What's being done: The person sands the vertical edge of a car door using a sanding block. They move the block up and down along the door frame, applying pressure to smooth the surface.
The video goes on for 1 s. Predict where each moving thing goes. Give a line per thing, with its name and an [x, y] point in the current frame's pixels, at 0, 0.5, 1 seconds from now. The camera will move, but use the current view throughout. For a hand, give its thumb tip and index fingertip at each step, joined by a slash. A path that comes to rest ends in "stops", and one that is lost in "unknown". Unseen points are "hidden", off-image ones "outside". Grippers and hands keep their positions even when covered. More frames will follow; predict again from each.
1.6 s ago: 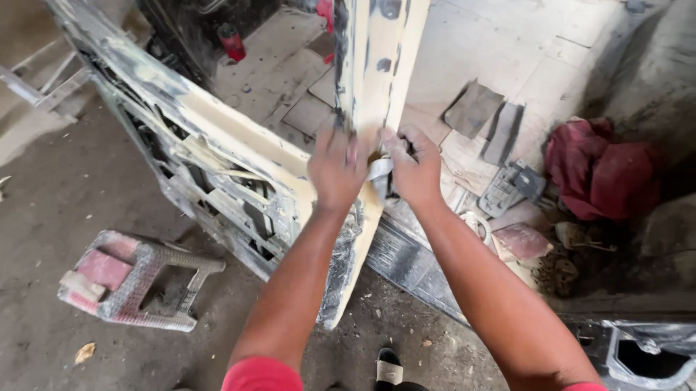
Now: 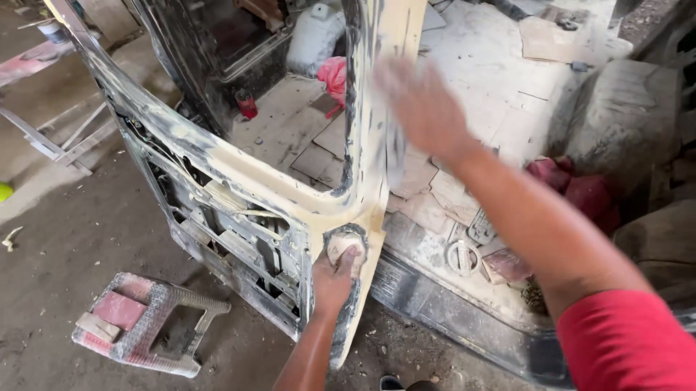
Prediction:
small pale sanding block: [346, 249] [368, 209] [325, 219]
left hand: [352, 251]/[352, 249] [373, 208]/[373, 205] [330, 215]/[334, 213]
right hand: [409, 102]/[376, 76] [372, 120]/[378, 65] unknown

